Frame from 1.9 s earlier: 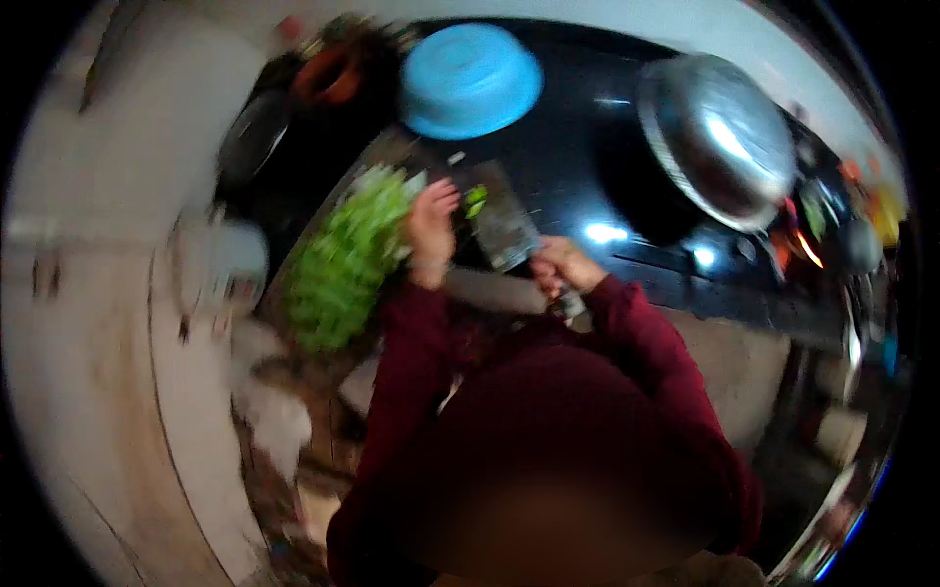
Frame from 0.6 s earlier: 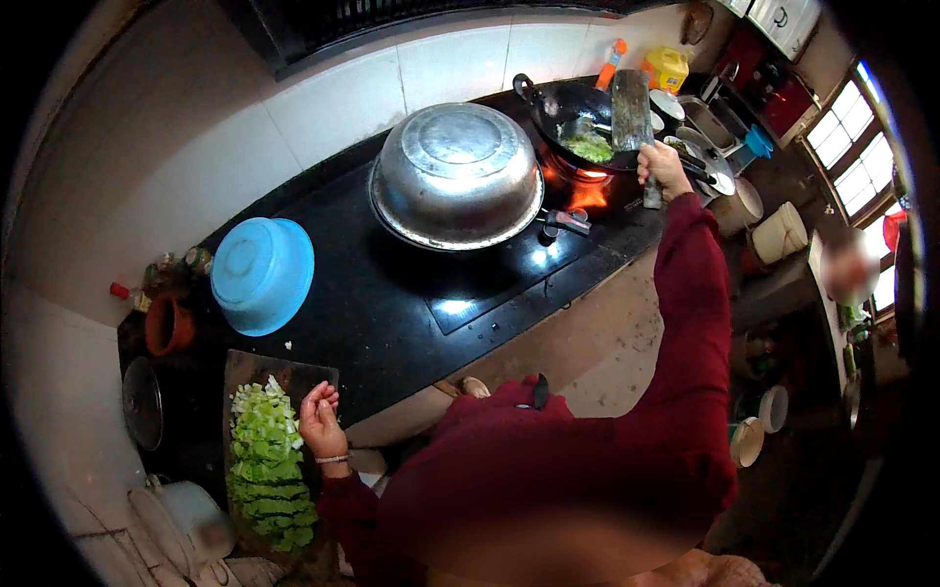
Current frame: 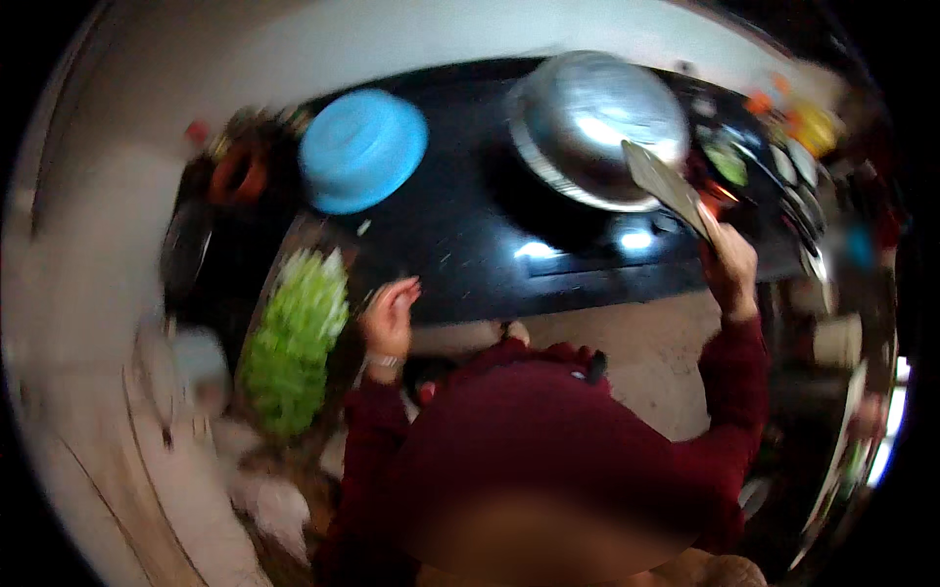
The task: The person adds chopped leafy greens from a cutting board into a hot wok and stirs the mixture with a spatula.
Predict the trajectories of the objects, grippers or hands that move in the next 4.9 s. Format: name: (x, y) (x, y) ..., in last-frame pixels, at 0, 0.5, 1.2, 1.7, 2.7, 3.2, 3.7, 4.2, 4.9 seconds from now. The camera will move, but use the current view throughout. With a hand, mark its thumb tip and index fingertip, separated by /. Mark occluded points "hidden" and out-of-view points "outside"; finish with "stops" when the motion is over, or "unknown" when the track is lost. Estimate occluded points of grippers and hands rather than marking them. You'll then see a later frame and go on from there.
metal cleaver: (671, 194) (504, 248) (438, 229) (438, 236) (439, 249) stops
handful of chopped pale stems and greens: (314, 279) (314, 279) (314, 279) (314, 279) (307, 288) (287, 274) (276, 246) (290, 216) (760, 99)
left hand: (403, 294)/(413, 283) (361, 369)/(365, 357) (363, 378)/(346, 364) (368, 302)/(321, 322) (323, 291)/(300, 308) (306, 288)/(275, 297) (300, 270)/(261, 272) (327, 272)/(267, 256) (773, 127)/(757, 94)
right hand: (710, 238)/(700, 204) (540, 278)/(530, 249) (441, 243)/(433, 226) (300, 272)/(278, 258) (316, 286)/(308, 278) (296, 273)/(289, 264) (290, 244)/(282, 232) (303, 230)/(292, 197) (761, 101)/(756, 93)

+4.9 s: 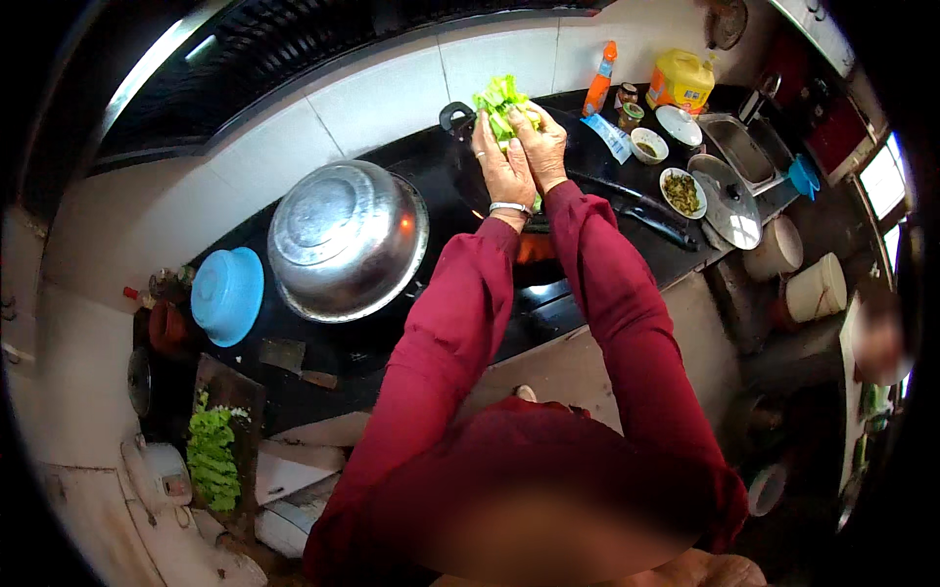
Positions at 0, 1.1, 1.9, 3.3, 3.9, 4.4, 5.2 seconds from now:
black-handled metal spatula: (605, 185) (597, 178) (604, 210) (598, 182) (609, 187) stops
handful of chopped pale stems and greens: (504, 112) (525, 180) stops
left hand: (518, 138)/(484, 112) (515, 97)/(529, 95) (428, 366)/(446, 353) (423, 395)/(435, 382) (437, 390)/(446, 376) (438, 402)/(443, 388) (387, 444)/(391, 428)
right hand: (512, 112)/(515, 103) (647, 184)/(649, 177) (684, 249)/(670, 219) (664, 215)/(652, 192) (625, 236)/(624, 232) (618, 221)/(623, 218) (419, 369)/(404, 362)

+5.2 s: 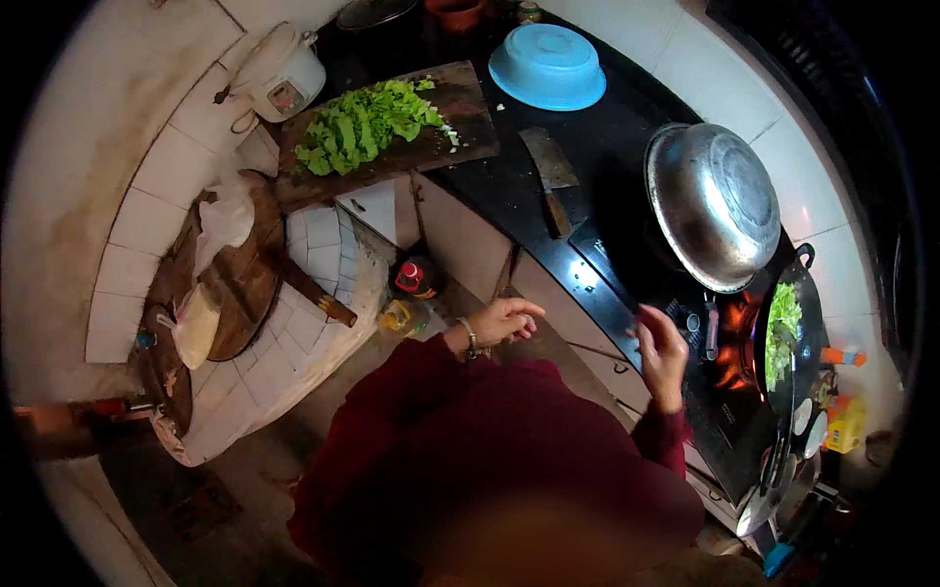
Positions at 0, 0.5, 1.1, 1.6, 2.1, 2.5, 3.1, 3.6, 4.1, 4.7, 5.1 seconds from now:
left hand: (531, 319)/(546, 315) (443, 278)/(455, 267) (426, 193)/(423, 176) (438, 163)/(431, 155) (453, 150)/(439, 143) (436, 143)/(423, 140) (447, 165)/(432, 149) (442, 142)/(429, 137) (429, 145)/(432, 147) (400, 146)/(402, 135) (389, 152)/(395, 140)
right hand: (645, 328)/(644, 311) (485, 167)/(488, 152) (432, 127)/(433, 113) (393, 97)/(391, 88) (420, 118)/(414, 108) (396, 98)/(396, 95) (384, 106)/(371, 103) (421, 112)/(413, 107) (428, 142)/(418, 117) (426, 133)/(413, 116) (421, 107)/(419, 89)

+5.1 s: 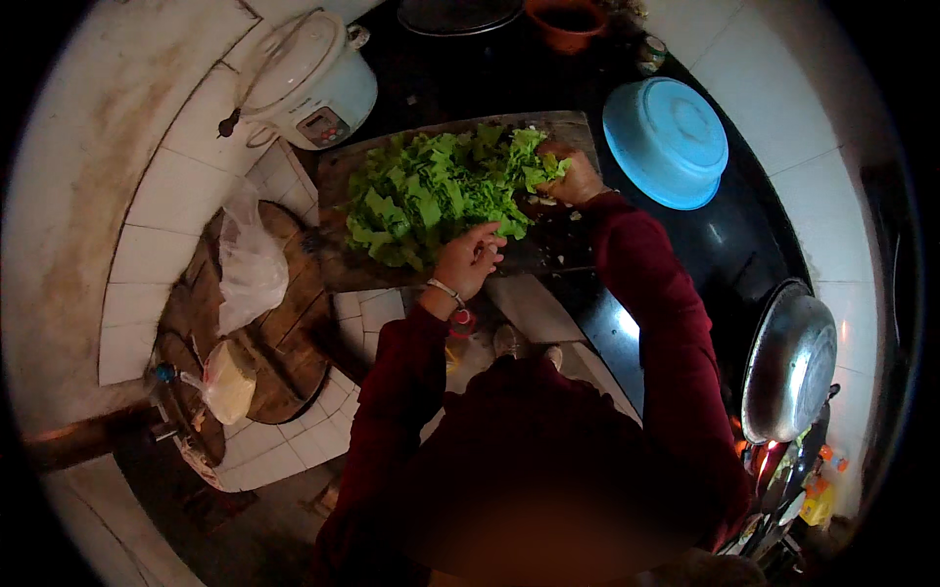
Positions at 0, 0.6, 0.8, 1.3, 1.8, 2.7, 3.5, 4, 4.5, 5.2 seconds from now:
handful of chopped leafy greens: (530, 161) (569, 142) (692, 166) (839, 453) (796, 429) hidden hidden hidden hidden hidden
handful of chopped leafy greens: hidden hidden hidden hidden hidden (492, 173) (491, 197) (502, 201) (505, 201) (515, 199)
left hand: (492, 247)/(498, 226) (536, 267)/(547, 246) (559, 280)/(566, 260) (605, 352)/(613, 337) (588, 373)/(594, 356) (543, 229)/(547, 181) (485, 219)/(473, 160) (486, 231)/(473, 151) (471, 225)/(474, 173) (514, 221)/(516, 179)
right hand: (534, 181)/(533, 153) (570, 186)/(576, 145) (692, 234)/(733, 187) (830, 448)/(842, 444) (820, 451)/(821, 450) (586, 231)/(611, 187) (503, 209)/(490, 159) (525, 211)/(515, 180) (528, 208)/(517, 185) (510, 228)/(506, 158)

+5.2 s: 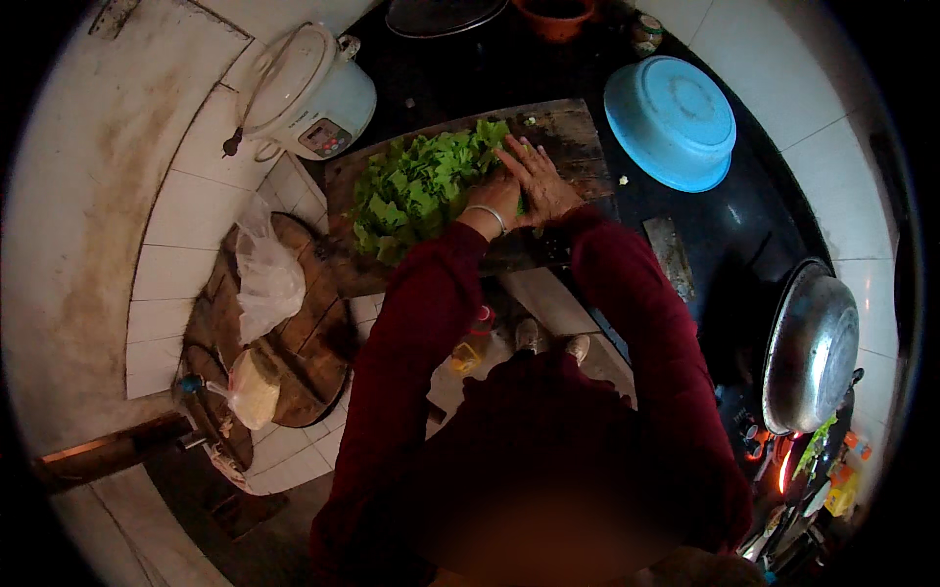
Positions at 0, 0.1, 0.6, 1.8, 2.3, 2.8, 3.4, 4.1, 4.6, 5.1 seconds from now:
handful of chopped leafy greens: (515, 191) (515, 190) (501, 187) (679, 182) (866, 425) (828, 407) hidden hidden hidden hidden
small bunch of chopped stem scraps: hidden hidden hidden hidden hidden hidden (541, 189) (542, 204) (539, 266) (535, 286)
left hand: (515, 214)/(514, 171) (523, 214)/(515, 173) (517, 275)/(512, 233) (545, 196)/(535, 160) (504, 168)/(504, 163) (495, 161)/(486, 157) (524, 186)/(530, 176) (534, 266)/(554, 263) (533, 261)/(552, 255) (531, 269)/(547, 262)
right hand: (511, 221)/(499, 152) (513, 215)/(492, 162) (516, 198)/(506, 174) (711, 199)/(698, 185) (870, 423)/(872, 413) (861, 431)/(861, 426) (631, 266)/(625, 247) (533, 228)/(529, 216) (552, 209)/(541, 186) (546, 281)/(534, 261)

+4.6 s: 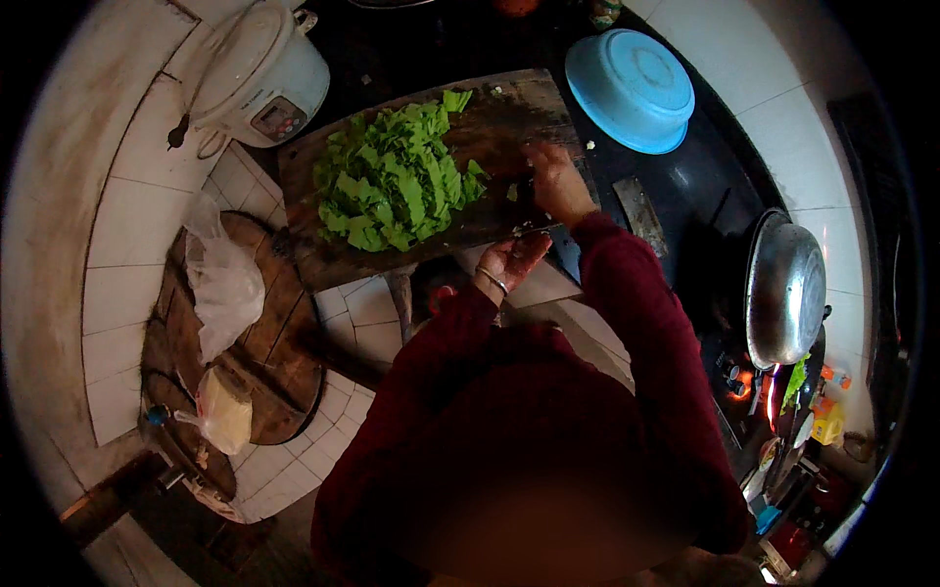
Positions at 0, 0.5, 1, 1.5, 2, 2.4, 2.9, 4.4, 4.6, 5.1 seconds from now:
black-handled metal spatula: (793, 401) (793, 401) (793, 401) (793, 401) (793, 401) (793, 401) (791, 401) (816, 401) (830, 415) (828, 381)
small bunch of chopped stem scraps: (524, 235) (516, 257) (523, 296) (530, 336) (791, 425) hidden hidden hidden hidden hidden
left hand: (513, 232)/(531, 224) (509, 240)/(526, 232) (511, 247)/(523, 242) (539, 319)/(543, 322) (800, 409)/(796, 410) (835, 371)/(827, 357) (687, 417)/(694, 414) (632, 414)/(637, 399) (627, 415)/(633, 400) (621, 411)/(627, 396)
right hand: (536, 178)/(525, 155) (536, 249)/(524, 229) (512, 254)/(502, 233) (583, 362)/(579, 353) (662, 460)/(664, 455) (698, 490)/(706, 484) (785, 447)/(789, 444) (814, 430)/(816, 428) (849, 424)/(842, 426) (858, 404)/(849, 400)

